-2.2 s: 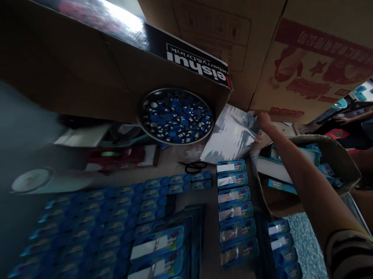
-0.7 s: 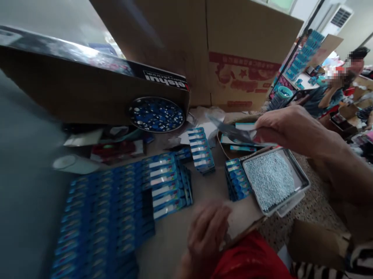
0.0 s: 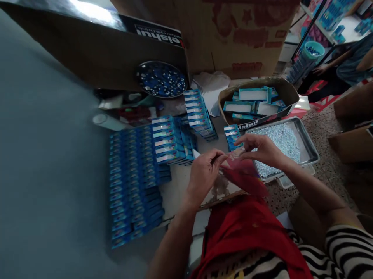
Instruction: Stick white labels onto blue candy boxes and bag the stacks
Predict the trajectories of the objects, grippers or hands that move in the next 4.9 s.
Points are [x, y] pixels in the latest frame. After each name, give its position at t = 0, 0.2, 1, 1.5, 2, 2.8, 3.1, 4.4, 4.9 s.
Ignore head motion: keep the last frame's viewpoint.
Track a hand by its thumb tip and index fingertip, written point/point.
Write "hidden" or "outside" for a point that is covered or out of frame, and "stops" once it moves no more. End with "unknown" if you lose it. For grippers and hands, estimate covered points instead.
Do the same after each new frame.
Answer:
holographic sticker sheet: [240, 174] [238, 176] [230, 183] [229, 187] [228, 187] [224, 189] [222, 192] [222, 193] [220, 186]
left hand: [225, 155]/[226, 159] [225, 159]/[224, 166] [223, 173]/[224, 173] [219, 178]/[220, 179] [216, 175]/[217, 175] [206, 178]/[208, 179] [204, 182]/[205, 180] [200, 187]/[199, 188] [192, 177]/[191, 179]
right hand: [238, 158]/[233, 148] [235, 165]/[234, 158] [231, 169]/[231, 171] [222, 174]/[225, 177] [225, 171]/[225, 174] [213, 178]/[214, 179] [212, 179]/[213, 182] [207, 184]/[208, 186] [202, 175]/[201, 176]

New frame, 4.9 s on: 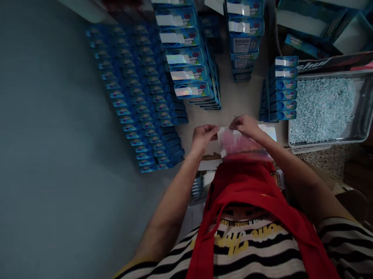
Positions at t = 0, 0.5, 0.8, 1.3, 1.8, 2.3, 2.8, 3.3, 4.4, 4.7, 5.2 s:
holographic sticker sheet: [246, 143] [244, 129] [243, 131] [241, 128] [233, 126] stops
shiny white label strip: hidden hidden hidden hidden hidden [276, 105] [279, 84] [279, 86] [282, 84] stops
shiny white label strip: hidden hidden hidden hidden hidden [292, 121] [289, 106] [288, 97] [281, 90] [279, 94] [281, 94]
left hand: [222, 127]/[218, 129] [211, 120]/[209, 123] [210, 123]/[206, 125] [208, 122]/[204, 125] [204, 123]/[200, 121] [270, 107]/[261, 107] [276, 82]/[268, 88] [276, 85]/[267, 91] [275, 90]/[268, 97] [276, 94]/[267, 101] [213, 120]/[205, 117]
right hand: [231, 128]/[229, 127] [214, 127]/[210, 120] [214, 134]/[211, 129] [213, 134]/[210, 132] [229, 135]/[230, 137] [283, 102]/[282, 108] [287, 82]/[285, 89] [283, 86]/[292, 86] [286, 90]/[297, 87] [284, 94]/[298, 88] [263, 114]/[266, 116]

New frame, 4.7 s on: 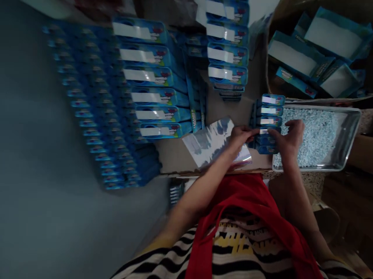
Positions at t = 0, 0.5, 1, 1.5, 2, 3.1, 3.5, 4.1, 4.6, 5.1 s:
holographic sticker sheet: [214, 144] [218, 145] [221, 150] [215, 147] stops
shiny white label strip: hidden hidden hidden [201, 160] [235, 163] [262, 140] [266, 144] stops
shiny white label strip: hidden hidden hidden hidden [240, 176] [270, 150] [269, 160] [264, 157] [264, 162] [262, 152]
left hand: [262, 128]/[254, 131] [196, 140]/[187, 136] [185, 148]/[190, 149] [179, 143]/[181, 144] [231, 159]/[229, 160] [258, 137]/[252, 140] [256, 153]/[256, 151] [256, 152]/[250, 152] [264, 162]/[256, 158] [261, 153]/[255, 152]
right hand: [270, 129]/[283, 126] [244, 152]/[248, 153] [189, 149]/[188, 140] [200, 160]/[202, 158] [239, 167]/[240, 168] [268, 137]/[281, 138] [279, 145]/[285, 148] [272, 159]/[282, 151] [268, 167]/[277, 156] [270, 149]/[282, 148]

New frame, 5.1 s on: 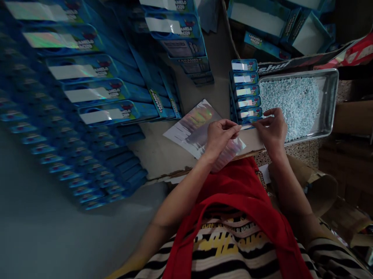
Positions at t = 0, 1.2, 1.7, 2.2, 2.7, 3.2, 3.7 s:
holographic sticker sheet: [201, 135] [201, 135] [201, 135] [201, 135] [205, 141] [211, 147] [211, 150]
pack of six blue candy boxes: [246, 93] [245, 110] [88, 76] [12, 44] stops
shiny white label strip: [244, 91] [243, 105] [41, 76] hidden hidden hidden hidden
shiny white label strip: [245, 103] [244, 117] [76, 129] hidden hidden hidden hidden
shiny white label strip: [247, 114] [242, 128] hidden outside stops
shiny white label strip: [247, 126] [245, 139] [145, 172] outside stops
left hand: [244, 125]/[239, 127] [231, 105]/[233, 96] unknown
right hand: [254, 120]/[266, 116] [253, 113]/[248, 106] [94, 128]/[116, 47] [147, 54]/[142, 32] [194, 131]/[189, 126] [199, 134]/[188, 126] [196, 138]/[183, 131]

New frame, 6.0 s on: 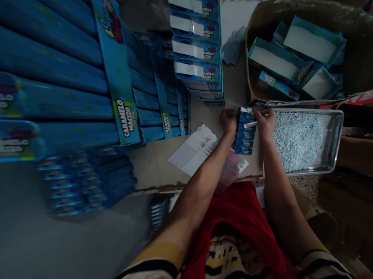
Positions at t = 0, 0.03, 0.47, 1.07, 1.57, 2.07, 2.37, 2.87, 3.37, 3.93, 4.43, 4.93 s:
holographic sticker sheet: [205, 157] [205, 157] [205, 157] [205, 157] [205, 157] [209, 162] [206, 163] [199, 165] [202, 163] stops
shiny white label strip: [251, 125] [251, 125] [245, 126] [242, 118] stops
shiny white label strip: hidden hidden hidden hidden hidden hidden hidden [199, 162] [231, 154] [242, 127] stops
shiny white label strip: hidden hidden hidden hidden hidden hidden hidden hidden [236, 170] [243, 139] [246, 143] [236, 150]
right hand: [253, 108]/[260, 114] [254, 108]/[261, 114] [250, 114]/[257, 117] [250, 117]/[257, 116] [257, 118]/[264, 120] [196, 147]/[193, 143] [190, 148]/[183, 143] [203, 163]/[205, 161] [235, 153]/[238, 156] [247, 125]/[249, 128] [251, 125]/[260, 131] [242, 145]/[252, 139]

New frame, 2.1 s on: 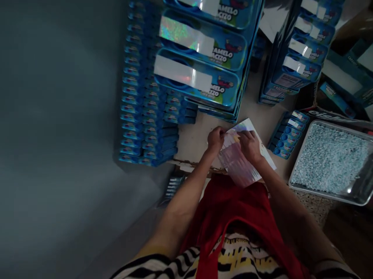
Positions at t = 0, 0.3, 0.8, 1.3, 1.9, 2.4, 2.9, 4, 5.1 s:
holographic sticker sheet: [245, 154] [241, 155] [235, 154] [236, 153] [236, 153] [236, 153] [236, 153] [236, 153] [236, 162]
shiny white label strip: hidden hidden [242, 151] [274, 152] [286, 131] [290, 132] stops
shiny white label strip: hidden hidden hidden [284, 168] [288, 142] [294, 146] [289, 150] [285, 138] [286, 139]
left hand: [227, 134]/[226, 134] [227, 136]/[225, 135] [222, 134]/[221, 131] [272, 149]/[264, 147] [286, 127]/[279, 127] [280, 128]/[275, 131] [287, 144]/[276, 145] unknown
right hand: [239, 138]/[236, 133] [232, 137]/[227, 131] [245, 153]/[246, 152] [281, 152]/[278, 156] [292, 130]/[291, 134] [299, 132]/[304, 140] [290, 147]/[296, 145] [287, 138]/[299, 141] [240, 147]/[232, 138]

